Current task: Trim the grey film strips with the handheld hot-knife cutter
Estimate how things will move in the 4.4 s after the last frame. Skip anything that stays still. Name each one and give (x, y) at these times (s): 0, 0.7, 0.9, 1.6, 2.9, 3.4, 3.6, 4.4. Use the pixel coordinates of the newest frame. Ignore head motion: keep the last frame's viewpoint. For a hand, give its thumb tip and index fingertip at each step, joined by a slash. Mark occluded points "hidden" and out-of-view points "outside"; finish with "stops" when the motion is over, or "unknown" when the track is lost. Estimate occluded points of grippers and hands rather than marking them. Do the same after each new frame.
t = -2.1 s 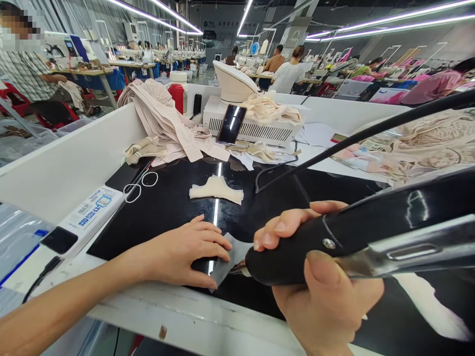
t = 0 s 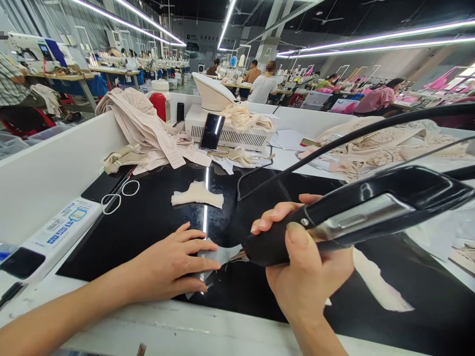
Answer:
black handheld hot-knife cutter: (347, 216) (364, 214) (370, 210) (431, 206) stops
translucent grey film strip: (215, 258) (213, 261) (212, 259) (213, 249) (201, 192) (199, 192) hidden hidden
left hand: (206, 291)/(221, 270) (201, 264)/(216, 248) (199, 247)/(207, 234) (209, 244)/(205, 246) (193, 188)/(193, 191) (190, 189)/(190, 190) (190, 191)/(190, 193) (281, 297)/(278, 297)
right hand: (287, 216)/(307, 199) (300, 210)/(323, 197) (300, 209)/(321, 194) (272, 230)/(267, 220) (205, 189)/(209, 188) (206, 197)/(199, 195) (203, 261)/(197, 266) (320, 284)/(304, 282)

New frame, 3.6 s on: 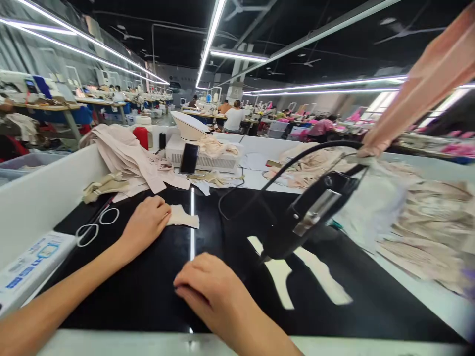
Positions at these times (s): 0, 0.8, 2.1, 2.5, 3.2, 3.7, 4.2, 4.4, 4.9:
translucent grey film strip: hidden (275, 275) (311, 314) (256, 321) (201, 287) (193, 285) (187, 301) (182, 285) (199, 278)
left hand: (170, 213)/(170, 216) (256, 311)/(254, 312) (265, 305)/(270, 317) (265, 293)/(254, 303) (202, 268)/(191, 270) (193, 266)/(187, 268) (201, 267)/(196, 279) (192, 263)/(190, 274) (183, 280)/(191, 282)
right hand: (180, 282)/(174, 289) (286, 291)/(275, 293) (390, 328)/(337, 323) (274, 300)/(259, 308) (224, 289)/(220, 299) (212, 301)/(210, 312) (207, 283)/(200, 289) (208, 279)/(202, 287) (243, 294)/(232, 294)

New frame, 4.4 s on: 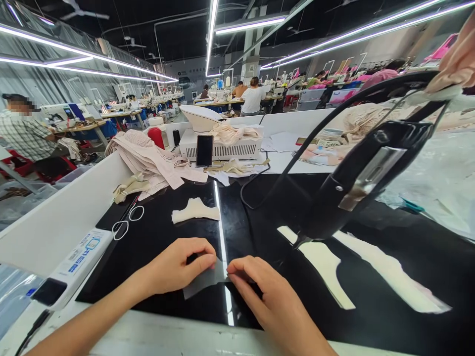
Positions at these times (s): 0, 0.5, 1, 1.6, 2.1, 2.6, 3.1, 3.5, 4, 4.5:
translucent grey film strip: (208, 278) (226, 271) stops
translucent grey film strip: hidden hidden hidden hidden (354, 241) (399, 264) (401, 259) (393, 259) (366, 248) (353, 249)
left hand: (215, 256)/(215, 268) (209, 273)/(218, 276) stops
right hand: (235, 273)/(229, 281) (278, 291)/(264, 290) (352, 253)/(349, 246) (343, 251)/(350, 246) (354, 243)/(356, 242) (405, 250)/(400, 248) (416, 245)/(410, 242) (400, 244)/(399, 239) (354, 243)/(357, 238) (347, 248)/(348, 241)

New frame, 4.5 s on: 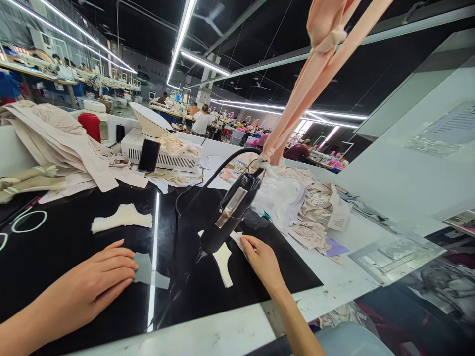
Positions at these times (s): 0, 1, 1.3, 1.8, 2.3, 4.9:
translucent grey film strip: (239, 240) (235, 240) (235, 240) (235, 239) (235, 240) (132, 262)
left hand: (128, 282)/(138, 279) (128, 283)/(138, 278) (128, 282)/(139, 280) (129, 283)/(138, 280) (129, 282)/(139, 280) (119, 230)/(108, 254)

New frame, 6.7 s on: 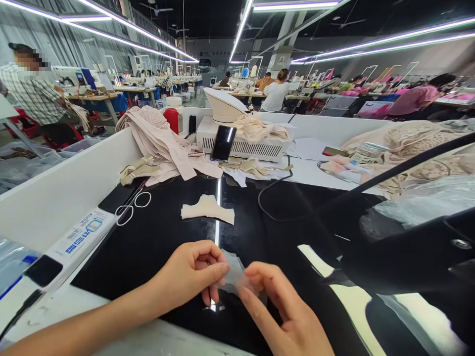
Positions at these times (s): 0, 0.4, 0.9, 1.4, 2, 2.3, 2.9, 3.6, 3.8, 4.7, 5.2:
black handheld hot-knife cutter: (419, 252) (419, 252) (419, 252) (419, 252) (419, 252) (419, 252) (419, 252) (419, 252) (419, 252) (344, 213) (341, 213)
translucent grey film strip: (234, 269) (234, 269) (234, 269) (234, 269) (234, 269) (234, 269) (234, 269) (234, 269) (239, 277) (244, 288) (243, 284)
translucent grey film strip: (235, 276) (232, 269) (228, 270) (227, 269) (227, 270) (226, 269) (231, 263) (234, 266) (241, 280) (244, 291) (243, 288)
left hand: (235, 264)/(224, 270) (225, 258)/(224, 254) (221, 260)/(214, 266) (217, 259)/(212, 264) (217, 259)/(212, 264) (219, 256)/(216, 261) (235, 276)/(233, 274) (238, 278)/(235, 272) (240, 283)/(233, 278) (239, 291)/(234, 283) (241, 291)/(235, 283)
right hand: (240, 281)/(242, 278) (242, 279)/(231, 268) (242, 279)/(232, 267) (241, 279)/(231, 267) (241, 278)/(232, 266) (242, 277)/(232, 267) (242, 279)/(231, 266) (249, 283)/(236, 264) unknown

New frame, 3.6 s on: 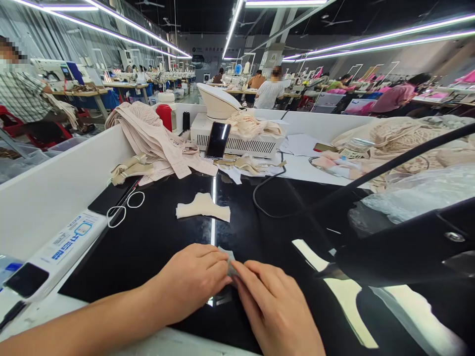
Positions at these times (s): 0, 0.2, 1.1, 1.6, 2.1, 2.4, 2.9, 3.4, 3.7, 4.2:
black handheld hot-knife cutter: (414, 247) (414, 247) (341, 209) (337, 208) (320, 204) (315, 203) (305, 201) (416, 255) (454, 278) (446, 282)
translucent grey film strip: (228, 259) (237, 276) (241, 287) (240, 284) stops
translucent grey film strip: (230, 264) (237, 277) (241, 288) (240, 285) stops
left hand: (234, 276)/(232, 270) (236, 280)/(230, 275) (236, 289)/(230, 281) (238, 289)/(231, 280) (238, 288)/(232, 280) (238, 286)/(232, 278) (239, 289)/(230, 279) (241, 311)/(237, 284) (239, 307)/(235, 284) (236, 305)/(234, 285)

